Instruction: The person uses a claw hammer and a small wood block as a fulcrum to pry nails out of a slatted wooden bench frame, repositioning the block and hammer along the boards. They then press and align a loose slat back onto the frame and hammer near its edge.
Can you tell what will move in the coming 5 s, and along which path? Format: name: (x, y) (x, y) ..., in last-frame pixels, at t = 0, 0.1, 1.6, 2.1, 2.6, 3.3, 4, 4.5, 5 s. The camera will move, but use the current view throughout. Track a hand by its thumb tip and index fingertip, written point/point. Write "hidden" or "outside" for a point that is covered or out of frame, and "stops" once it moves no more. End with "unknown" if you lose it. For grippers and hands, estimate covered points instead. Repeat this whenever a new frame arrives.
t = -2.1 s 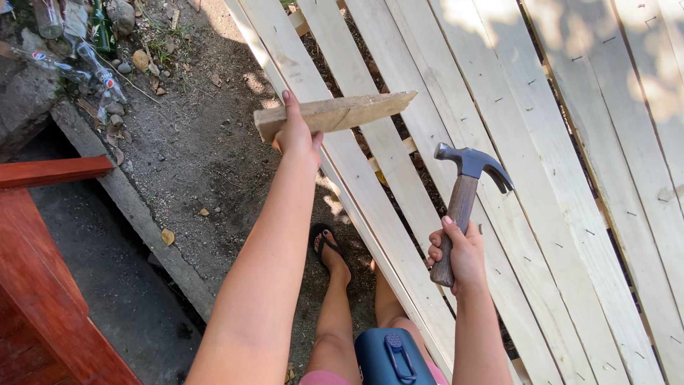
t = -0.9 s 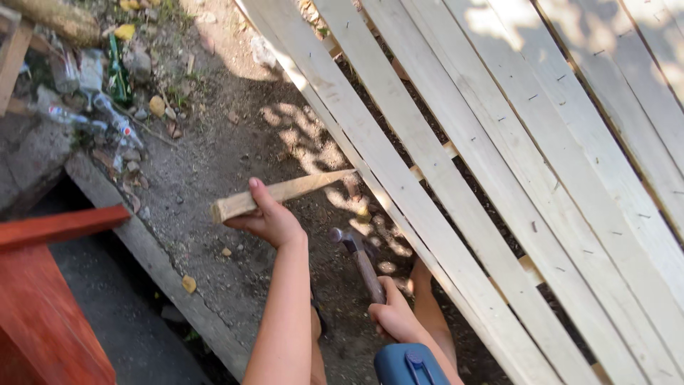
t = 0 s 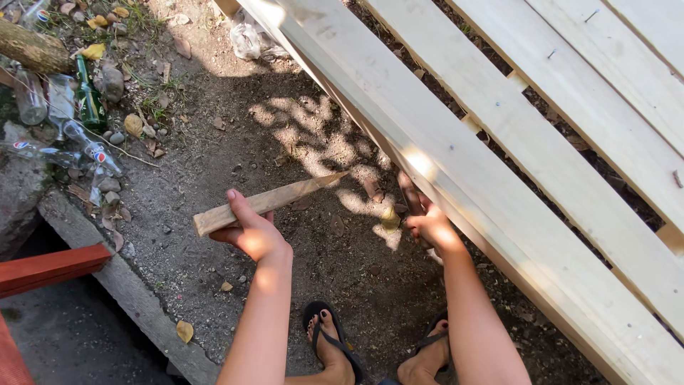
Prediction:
claw hammer with wooden handle: (411, 196) (414, 193) (403, 218) (580, 203) (602, 115) (616, 94) (644, 89) (644, 77) outside
small tapered wood block: (269, 201) (263, 200) (266, 193) (393, 87) (449, 47) (437, 63) (427, 64) (434, 63) outside
left hand: (231, 195)/(211, 216) (226, 198)/(209, 221) (237, 198)/(201, 211) outside/(338, 8) outside (532, 21)/outside (532, 13)/outside (551, 3)/outside outside
right hand: (408, 221)/(413, 209) (402, 210)/(405, 209) (404, 253)/(412, 223) (627, 278)/(594, 260) (582, 165)/(608, 164) outside/(682, 1) (626, 100)/(629, 103) (638, 105)/(638, 89) (651, 23)/outside

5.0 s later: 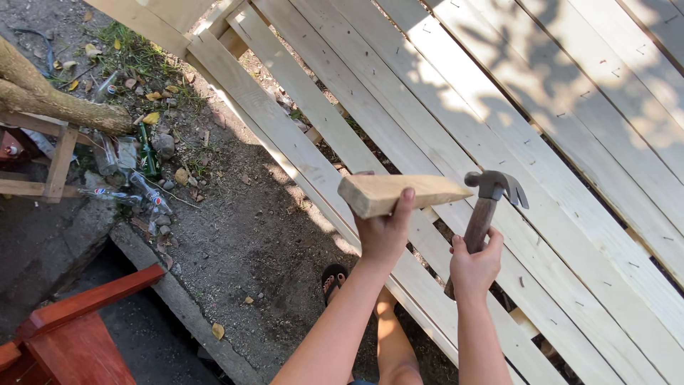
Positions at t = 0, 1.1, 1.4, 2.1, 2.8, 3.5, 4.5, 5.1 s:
claw hammer with wooden handle: (480, 221) (443, 202) (443, 202) (443, 202) (349, 201) (289, 190) (330, 148) (335, 104)
small tapered wood block: (401, 192) (442, 161) stops
left hand: (412, 192)/(378, 172) (279, 130)/(280, 117) (278, 145)/(276, 132) (283, 139)/(280, 134) (283, 138)/(283, 133) stops
right hand: (457, 237)/(480, 229) (264, 172)/(302, 143) (274, 172)/(298, 149) (275, 169)/(303, 155) (336, 208)/(338, 207) (283, 202)/(285, 212) (328, 159)/(343, 162) (406, 167)/(399, 140)

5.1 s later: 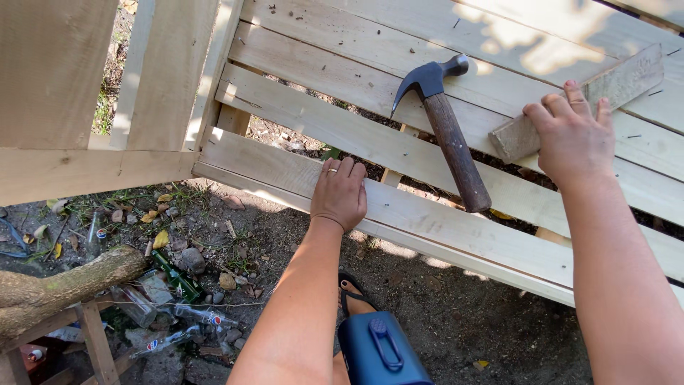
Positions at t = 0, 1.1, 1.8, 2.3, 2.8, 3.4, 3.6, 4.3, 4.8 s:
small tapered wood block: (579, 103) (449, 98) (442, 105) (447, 149) (444, 108) (437, 95) (436, 104) (453, 129) (435, 124)
left hand: (361, 184)/(361, 176) (362, 186)/(360, 179) (363, 191)/(360, 180) (365, 191)/(362, 180) (366, 172)/(365, 152) (510, 31)/(456, 35) (504, 46)/(448, 39) (526, 98)/(466, 86) (495, 90)/(445, 79)
right hand: (549, 133)/(525, 102) (434, 69)/(486, 50) (417, 72)/(467, 52) (407, 136)/(466, 115) (433, 71)/(474, 57) (415, 72)/(460, 63) (412, 79)/(460, 70) (422, 118)/(477, 97) (481, 143)/(482, 128)

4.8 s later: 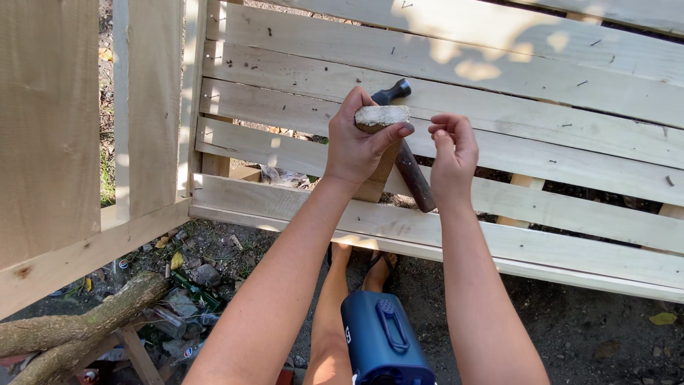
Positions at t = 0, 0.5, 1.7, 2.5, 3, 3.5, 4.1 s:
claw hammer with wooden handle: (404, 155) (438, 126) (435, 21) (408, 255) (389, 255) (391, 254) (423, 242)
small tapered wood block: (377, 150) (382, 139) (369, 136) (375, 145) (373, 145) stops
left hand: (412, 127)/(373, 119) (425, 121)/(379, 106) (404, 112)/(371, 94) (383, 112)/(369, 109) (374, 110)/(363, 112) (364, 116)/(357, 107) (363, 109)/(358, 107)
right hand: (429, 150)/(429, 135) (443, 152)/(448, 149) (413, 82)/(439, 77) (395, 259)/(407, 257) (383, 270)/(395, 265) (387, 266)/(397, 259) (418, 242)/(419, 246)

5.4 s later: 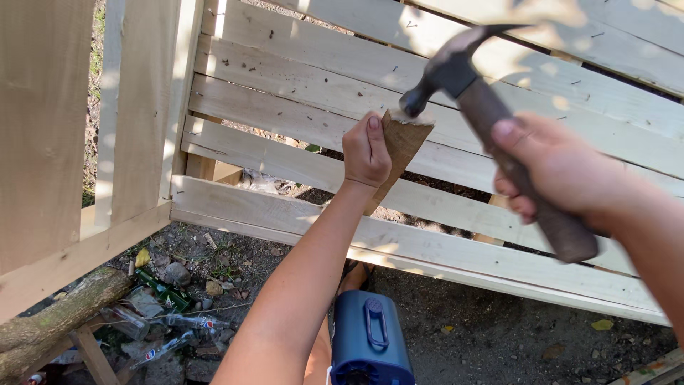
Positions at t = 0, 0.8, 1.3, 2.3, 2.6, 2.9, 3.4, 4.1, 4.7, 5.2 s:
claw hammer with wooden handle: (497, 128) (585, 107) (401, 273) (426, 254) (394, 267) (396, 268) (411, 266) (427, 300) (443, 280) (459, 298)
small tapered wood block: (393, 155) (384, 169) (382, 167) (386, 168) (382, 170) (365, 167) (374, 167) (370, 171) (341, 122) (390, 114)
long pale wooden slat: (433, 246) (433, 246) (433, 246) (433, 246) (433, 246) (433, 246) (433, 246) (433, 246) (433, 246) (518, 289)
left hand: (375, 117)/(381, 132) (357, 135)/(366, 147) (359, 134)/(369, 141) (361, 139)/(370, 145) (356, 136)/(365, 143) (335, 139)/(357, 132) (345, 138)/(364, 128) (341, 141)/(356, 141) (261, 131)/(262, 124) (350, 229)/(341, 223)
right hand: (517, 106)/(503, 135) (603, 130)/(572, 148) (398, 290)/(401, 284) (409, 279)/(409, 276) (392, 282)/(396, 282) (388, 271)/(394, 275) (404, 261)/(411, 274) (413, 318)/(413, 314) (424, 287)/(422, 292) (440, 298)/(439, 304)

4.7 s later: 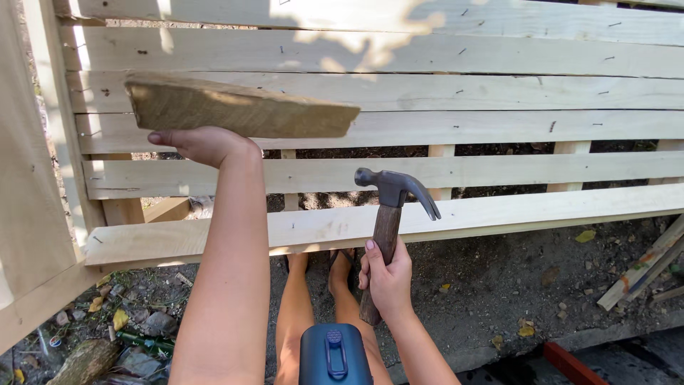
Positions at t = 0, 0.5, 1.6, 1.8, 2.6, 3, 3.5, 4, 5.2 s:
claw hammer with wooden handle: (386, 230) (411, 243) (403, 201) (412, 172) (403, 105) stops
small tapered wood block: (237, 108) (281, 83) stops
long pale wooden slat: (411, 218) (447, 215) (426, 209) (389, 213) (363, 213) (365, 219) (375, 193) (388, 125) (374, 80)
left hand: (157, 141)/(166, 136) (290, 212)/(282, 210) (284, 199)/(276, 212) (285, 197)/(278, 211) (288, 189)/(280, 208) (287, 189)/(281, 205) (312, 151)/(298, 169) (273, 91)/(265, 102) (287, 148)/(272, 155)
right hand: (370, 242)/(371, 248) (395, 250)/(397, 256) (387, 209)/(391, 213) (398, 186)/(409, 179) (415, 184)/(421, 190) (430, 183)/(435, 197) (469, 165)/(465, 181) (448, 90)/(451, 104) (474, 158)/(487, 153)

